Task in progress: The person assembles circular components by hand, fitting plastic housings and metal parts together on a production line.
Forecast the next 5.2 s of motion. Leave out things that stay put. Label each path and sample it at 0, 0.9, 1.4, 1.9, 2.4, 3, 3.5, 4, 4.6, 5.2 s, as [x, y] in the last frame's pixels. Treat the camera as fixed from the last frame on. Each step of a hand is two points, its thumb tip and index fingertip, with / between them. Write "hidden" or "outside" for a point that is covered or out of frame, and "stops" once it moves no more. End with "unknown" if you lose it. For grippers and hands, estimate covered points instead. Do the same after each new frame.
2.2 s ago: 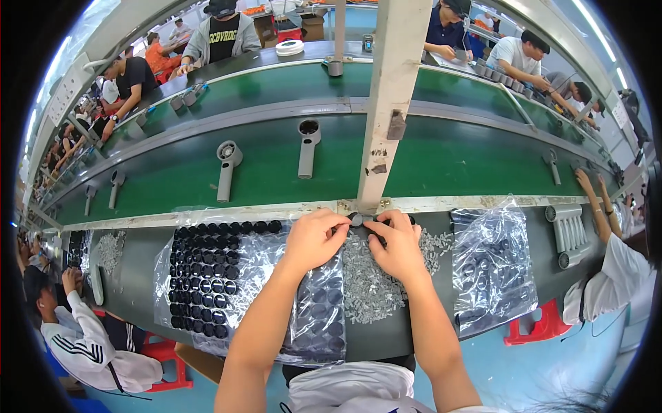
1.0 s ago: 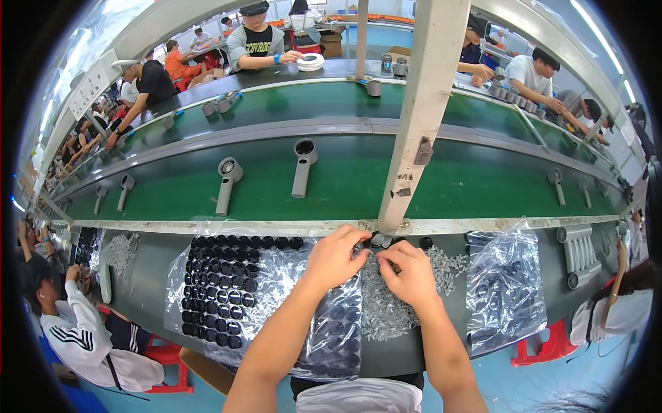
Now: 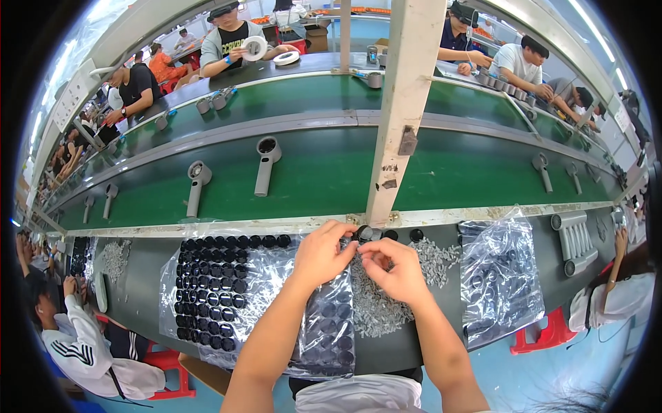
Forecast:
left hand: [355, 246]/[355, 229] [365, 253]/[367, 247] [363, 254]/[366, 248] [362, 252]/[364, 248] [363, 252]/[366, 247] [364, 251]/[366, 246] [362, 252]/[364, 246] [361, 252]/[363, 244] [359, 249]/[360, 241] [355, 244]/[355, 237]
right hand: [368, 263]/[364, 252] [375, 247]/[374, 234] [374, 248]/[371, 238] [373, 249]/[369, 240] [374, 248]/[372, 239] [374, 247]/[374, 241] [372, 250]/[372, 241] [370, 252]/[371, 241] [371, 252]/[371, 242] [369, 251]/[366, 240]

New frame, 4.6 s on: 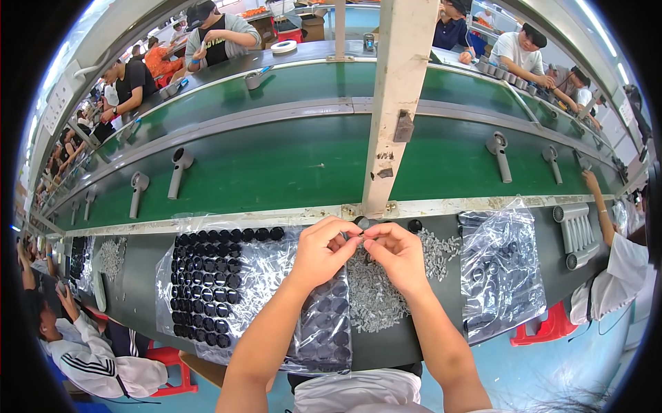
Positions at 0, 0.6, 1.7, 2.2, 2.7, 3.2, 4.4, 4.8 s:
gray handheld fan housing: [500, 154] [500, 154] [500, 154] [500, 154] [500, 154] [500, 154] [500, 154] [418, 145]
small gray plastic clip: [363, 236] [358, 235] [358, 233] [357, 233] [357, 234] [358, 234] [437, 191] hidden
right hand: [367, 244]/[367, 234] [365, 243]/[362, 231] [372, 241]/[366, 224] [372, 242]/[367, 223] [370, 243]/[364, 226] [370, 241]/[365, 226] [435, 197]/[434, 194] [408, 172]/[408, 170]

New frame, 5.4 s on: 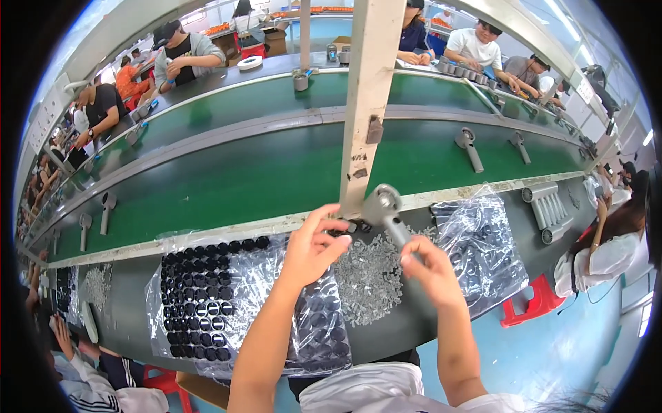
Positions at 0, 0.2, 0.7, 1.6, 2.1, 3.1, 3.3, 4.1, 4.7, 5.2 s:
gray handheld fan housing: [390, 217] [341, 246] [335, 240] [354, 232] [344, 231] [336, 237] [335, 239] [334, 239] [338, 236] [346, 234]
left hand: [345, 240]/[337, 212] [339, 244]/[335, 206] [335, 251]/[338, 217] [344, 256]/[338, 219] [335, 249]/[333, 218] [312, 245]/[335, 228] [312, 244]/[334, 229] [317, 247]/[337, 231] [335, 241]/[339, 225] [346, 247]/[339, 219]
right hand: [400, 258]/[401, 257] [369, 291]/[369, 286] [370, 234]/[372, 233] [363, 243]/[360, 235] [363, 239]/[361, 226] [364, 238]/[355, 220] [361, 238]/[356, 217] [360, 237]/[360, 231] [360, 244]/[356, 235] [356, 253]/[357, 240]

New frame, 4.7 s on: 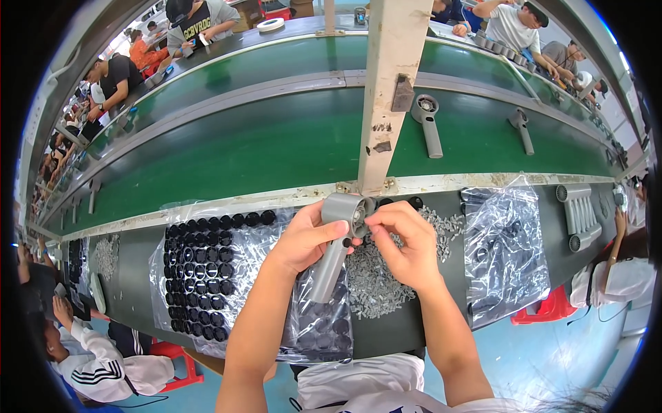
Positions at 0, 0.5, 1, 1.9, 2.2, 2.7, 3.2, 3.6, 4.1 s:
gray handheld fan housing: [337, 242] [342, 240] [342, 239] [336, 212] [335, 238] [340, 219] [328, 218] [335, 231] [343, 240]
black round cap: [268, 217] [268, 217] [268, 217] [268, 217] [263, 215] [267, 187] [334, 222] [373, 205] [370, 204]
left hand: [348, 223]/[355, 202] [360, 231]/[356, 195] [360, 229]/[356, 195] [331, 187]/[350, 189] [346, 197]/[358, 197] [354, 207]/[362, 190] [329, 195]/[340, 173] [324, 199]/[337, 186] [337, 207]/[351, 193]
right hand: [377, 227]/[372, 218] [371, 238]/[373, 224] [370, 238]/[373, 217] [336, 231]/[326, 220] [271, 218]/[268, 214] [274, 187]/[280, 185] [347, 213]/[337, 213] [375, 216]/[379, 192] [374, 217]/[374, 195]

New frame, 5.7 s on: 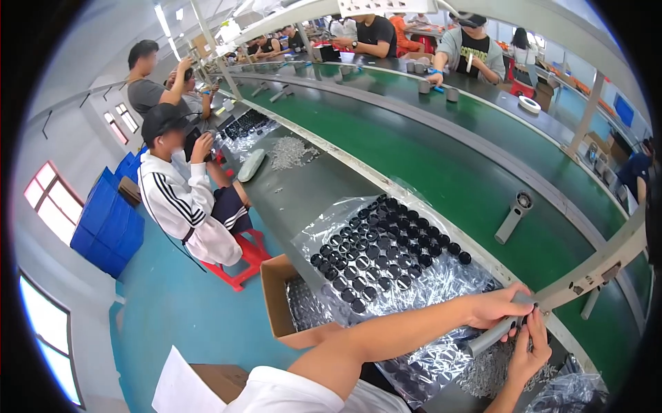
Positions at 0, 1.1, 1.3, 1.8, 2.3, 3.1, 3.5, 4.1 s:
gray handheld fan housing: [507, 321] [511, 326] [511, 326] [520, 327] [513, 330] [523, 325] [535, 330] [527, 226]
black round cap: hidden [536, 323] [536, 320] [526, 325] [515, 331] [517, 329] [528, 338] hidden
left hand: [531, 306]/[532, 296] [530, 324]/[543, 295] [532, 323]/[541, 300] [524, 331]/[530, 312] [519, 320]/[525, 306] [517, 329]/[534, 302] [507, 340]/[528, 304] [505, 234]/[502, 240]
right hand: [527, 330]/[533, 313] [537, 324]/[530, 316] [537, 323]/[529, 319] [517, 338]/[529, 314] [521, 330]/[529, 308] [521, 332]/[533, 307] [530, 340]/[545, 311] [525, 323]/[526, 317]

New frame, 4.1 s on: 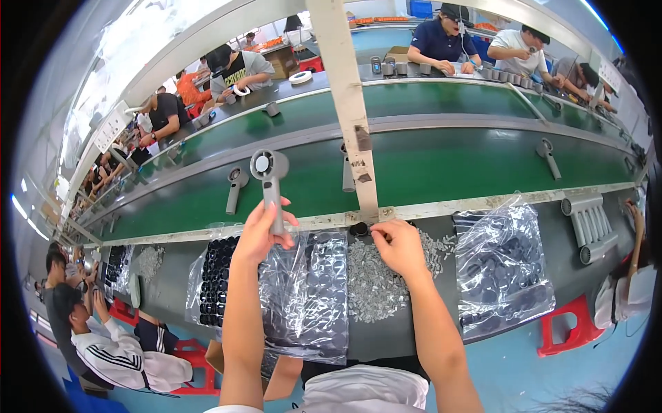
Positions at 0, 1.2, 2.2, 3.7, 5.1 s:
gray handheld fan housing: [348, 170] [323, 168] [351, 236] [349, 233] [374, 223]
left hand: [275, 201]/[287, 204] [324, 173]/[324, 182] [365, 249]/[354, 222] [358, 249]/[349, 216] [356, 240]/[368, 225]
right hand: [375, 235]/[374, 230] [374, 252]/[377, 250] [378, 233]/[374, 227] [363, 251]/[355, 225] [254, 243]/[254, 249]

